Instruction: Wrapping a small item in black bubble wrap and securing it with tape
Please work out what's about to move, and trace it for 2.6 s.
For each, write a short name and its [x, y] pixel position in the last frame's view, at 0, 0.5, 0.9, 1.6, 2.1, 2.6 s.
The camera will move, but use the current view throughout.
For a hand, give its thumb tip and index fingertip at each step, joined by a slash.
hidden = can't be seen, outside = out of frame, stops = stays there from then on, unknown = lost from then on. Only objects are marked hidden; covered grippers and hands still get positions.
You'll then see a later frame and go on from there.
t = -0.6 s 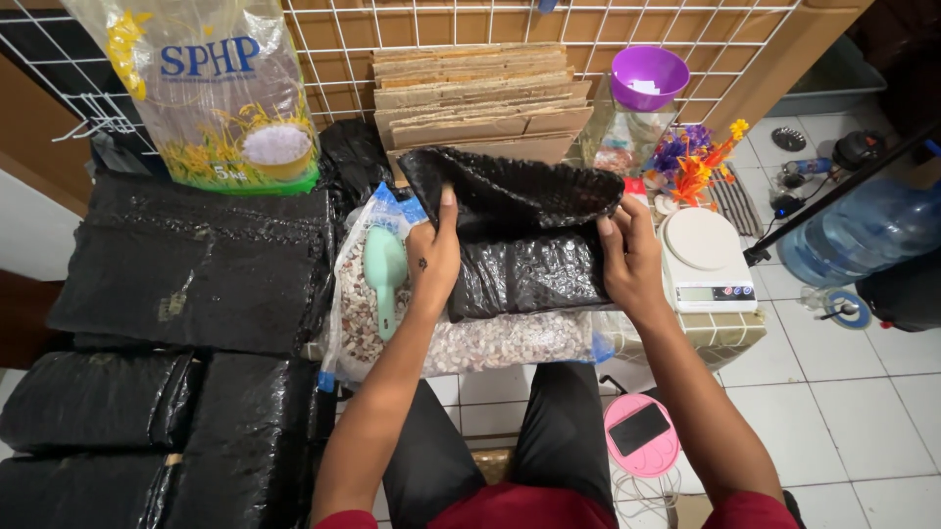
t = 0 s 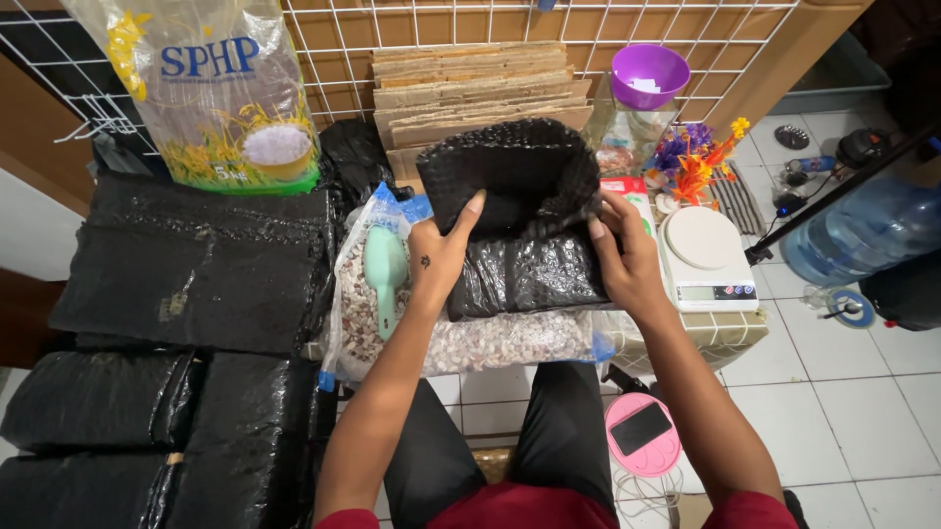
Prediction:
black bubble wrap package: [518, 223] [521, 235] [534, 235] [535, 242] [547, 259] [550, 273]
left hand: [480, 194]/[468, 242] [487, 206]/[477, 238] [493, 210]/[482, 229] [495, 211]/[484, 238] [504, 274]/[493, 235] [496, 263]/[499, 240]
right hand: [590, 225]/[594, 190] [598, 224]/[616, 221] [621, 234]/[621, 189] [603, 246]/[609, 227] [615, 243]/[616, 235] [617, 244]/[621, 237]

